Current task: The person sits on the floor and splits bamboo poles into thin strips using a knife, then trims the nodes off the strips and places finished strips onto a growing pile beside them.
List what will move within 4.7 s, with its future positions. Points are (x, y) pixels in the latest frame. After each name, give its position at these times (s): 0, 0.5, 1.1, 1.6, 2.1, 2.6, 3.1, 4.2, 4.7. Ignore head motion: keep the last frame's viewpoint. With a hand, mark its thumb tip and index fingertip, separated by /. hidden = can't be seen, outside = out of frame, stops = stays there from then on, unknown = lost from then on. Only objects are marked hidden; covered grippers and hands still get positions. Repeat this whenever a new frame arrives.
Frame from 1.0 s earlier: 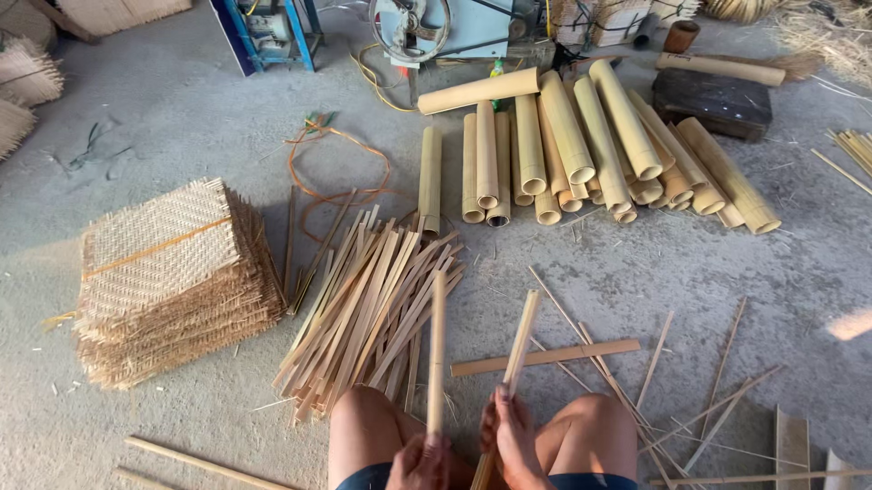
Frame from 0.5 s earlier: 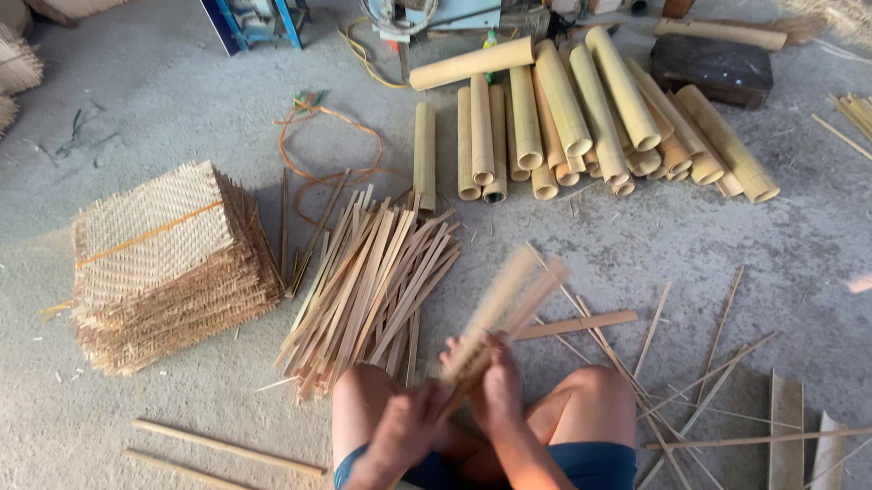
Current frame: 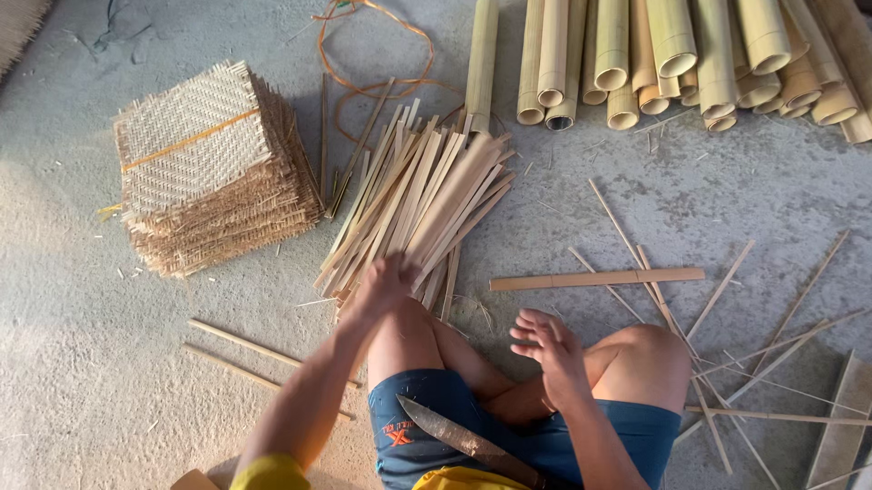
flat bamboo slat: (597, 278) (602, 273) (617, 248) (558, 336) (496, 338) (478, 290) (480, 298) hidden hidden
split bamboo strip: hidden hidden hidden hidden (579, 349) (604, 345) (476, 256) hidden hidden
long knife with dark handle: (484, 449) (484, 449) (484, 449) (484, 449) (484, 449) (484, 449) (484, 449) (486, 440) (531, 384)
left hand: (428, 258)/(417, 251) (521, 281)/(516, 244) (536, 322)/(531, 320) (538, 293)/(538, 260) (498, 214)/(512, 217) (462, 324)/(471, 325) (465, 291)/(485, 288) (306, 331)/(258, 324) (322, 356)/(284, 391)
right hand: (536, 314)/(518, 308) (570, 375)/(553, 377) (638, 342)/(640, 330) (613, 236)/(581, 244) (647, 248)/(620, 270) (633, 287)/(613, 292) (472, 372)/(457, 344) (502, 438)/(504, 406) (520, 394)/(530, 395)

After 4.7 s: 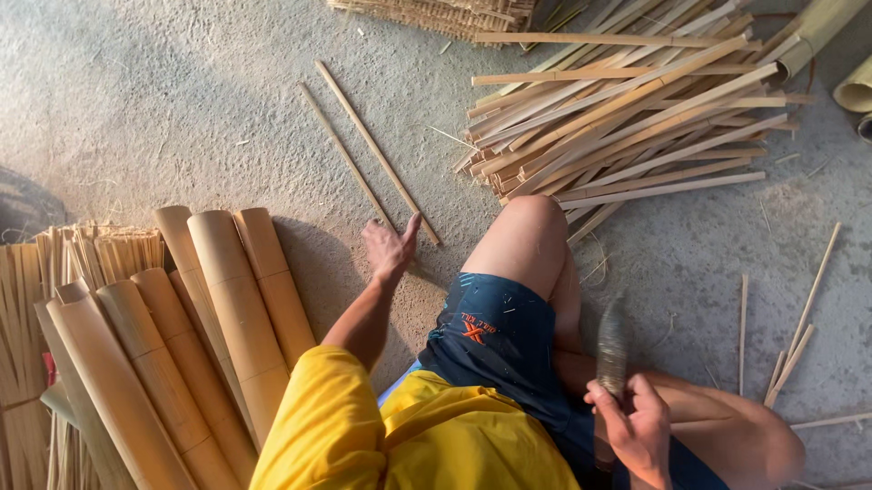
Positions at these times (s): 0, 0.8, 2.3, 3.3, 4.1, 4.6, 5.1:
long knife with dark handle: (609, 388) (620, 373) outside outside outside (631, 462) outside
curved half bamboo section: (243, 313) (231, 306) (869, 295) outside outside hidden outside
left hand: (426, 209)/(372, 213) (268, 268)/(191, 287) (777, 328)/(835, 192) (817, 396)/outside (792, 373)/(814, 353) outside/(863, 267) (845, 358)/outside
right hand: (591, 387)/(598, 393) (607, 368)/(610, 365) outside/(855, 422) outside (691, 372)/(750, 321) (639, 329)/(668, 293) (782, 472)/(790, 432)

